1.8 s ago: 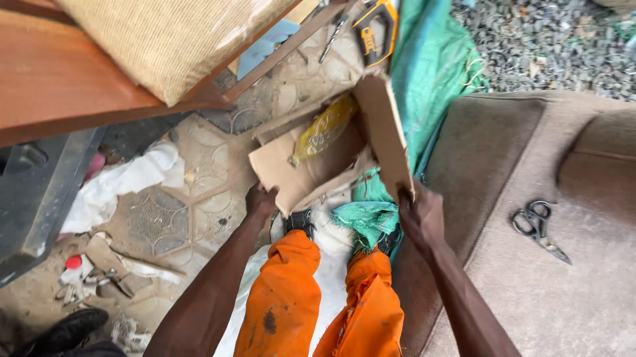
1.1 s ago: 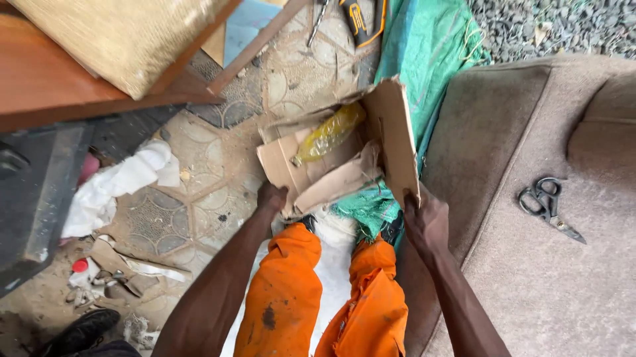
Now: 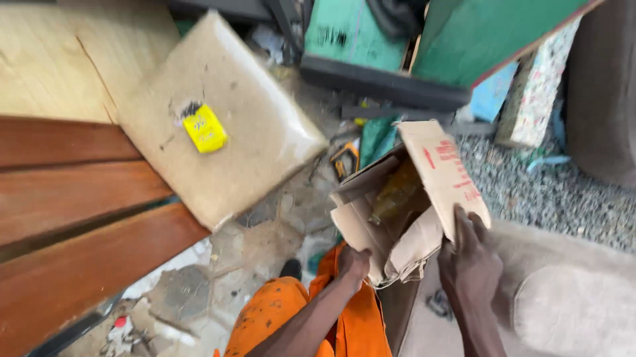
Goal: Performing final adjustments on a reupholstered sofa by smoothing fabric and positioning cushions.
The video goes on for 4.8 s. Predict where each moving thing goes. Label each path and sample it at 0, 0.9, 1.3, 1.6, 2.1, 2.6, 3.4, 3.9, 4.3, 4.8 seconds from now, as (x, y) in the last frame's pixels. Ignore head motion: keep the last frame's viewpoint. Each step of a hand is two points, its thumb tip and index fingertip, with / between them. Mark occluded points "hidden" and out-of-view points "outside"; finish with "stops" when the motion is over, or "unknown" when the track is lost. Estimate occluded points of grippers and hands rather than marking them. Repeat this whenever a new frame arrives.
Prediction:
open brown cardboard box: (405, 205) (383, 89) (334, 37) (341, 28) (331, 46) stops
left hand: (369, 247)/(363, 248) (393, 142)/(387, 149) (338, 87)/(345, 101) (350, 71)/(345, 89) (366, 122)/(359, 128) (431, 168)/(415, 173) outside outside outside outside
right hand: (450, 241)/(457, 204) (427, 51)/(431, 33) (411, 107)/(413, 110) (408, 123)/(407, 128) (547, 210)/(555, 206) (603, 253)/outside outside outside outside/(610, 354) outside/(614, 356)

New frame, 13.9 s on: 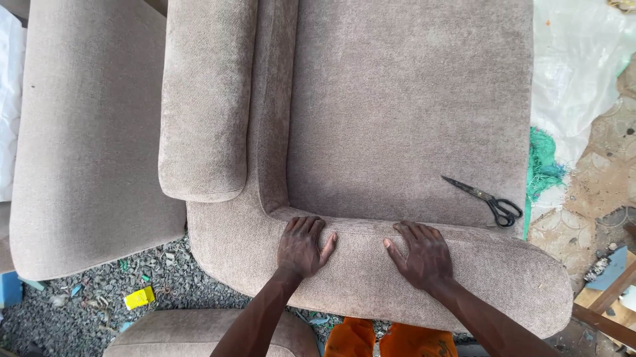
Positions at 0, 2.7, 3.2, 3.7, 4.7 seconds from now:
left hand: (335, 238)/(325, 227) (316, 217)/(288, 209) unknown

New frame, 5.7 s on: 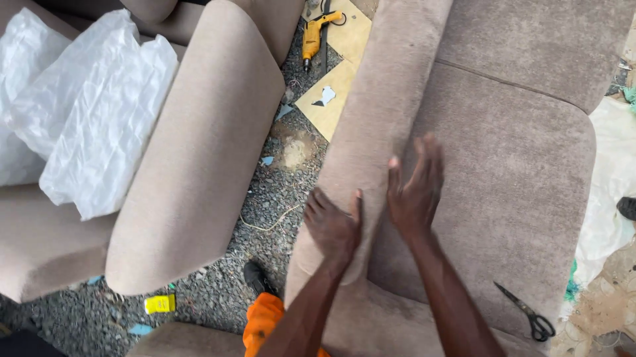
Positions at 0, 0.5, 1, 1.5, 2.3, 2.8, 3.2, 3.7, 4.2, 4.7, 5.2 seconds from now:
left hand: (363, 192)/(318, 189) (240, 199)/(222, 185) (178, 193)/(157, 164) (176, 194)/(152, 162) (282, 38)/(274, 44) outside outside (457, 3)/outside outside (459, 3)/outside outside/(448, 8)
right hand: (394, 158)/(418, 139) (336, 125)/(375, 93) (332, 118)/(371, 87) (343, 107)/(379, 78) (350, 104)/(383, 82) (399, 95)/(416, 117) (403, 103)/(417, 122) (408, 101)/(412, 124) (420, 90)/(420, 117) (409, 92)/(414, 115) (423, 84)/(412, 117)

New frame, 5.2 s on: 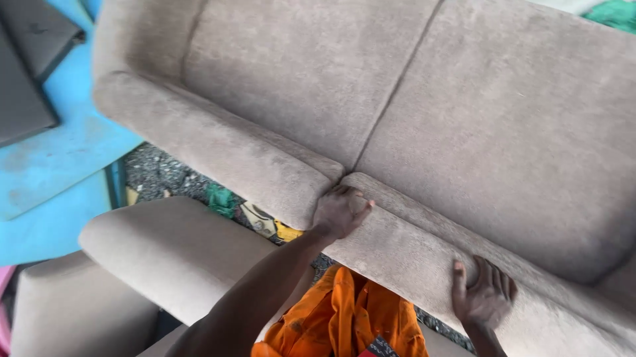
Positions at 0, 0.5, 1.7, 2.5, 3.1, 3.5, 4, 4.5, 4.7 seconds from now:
left hand: (374, 202)/(361, 195) (368, 203)/(361, 198) (391, 214)/(380, 211) (450, 254)/(448, 241) (449, 255)/(443, 236) (448, 255)/(442, 236) (458, 259)/(451, 244) (452, 255)/(452, 244) (450, 254)/(450, 243)
right hand: (460, 264)/(474, 257) (456, 265)/(474, 261) (470, 264)/(476, 258) (473, 267)/(484, 263) (478, 268)/(477, 257) (567, 326)/(575, 313) (569, 328)/(576, 318) (537, 324)/(567, 308) (549, 323)/(572, 310)

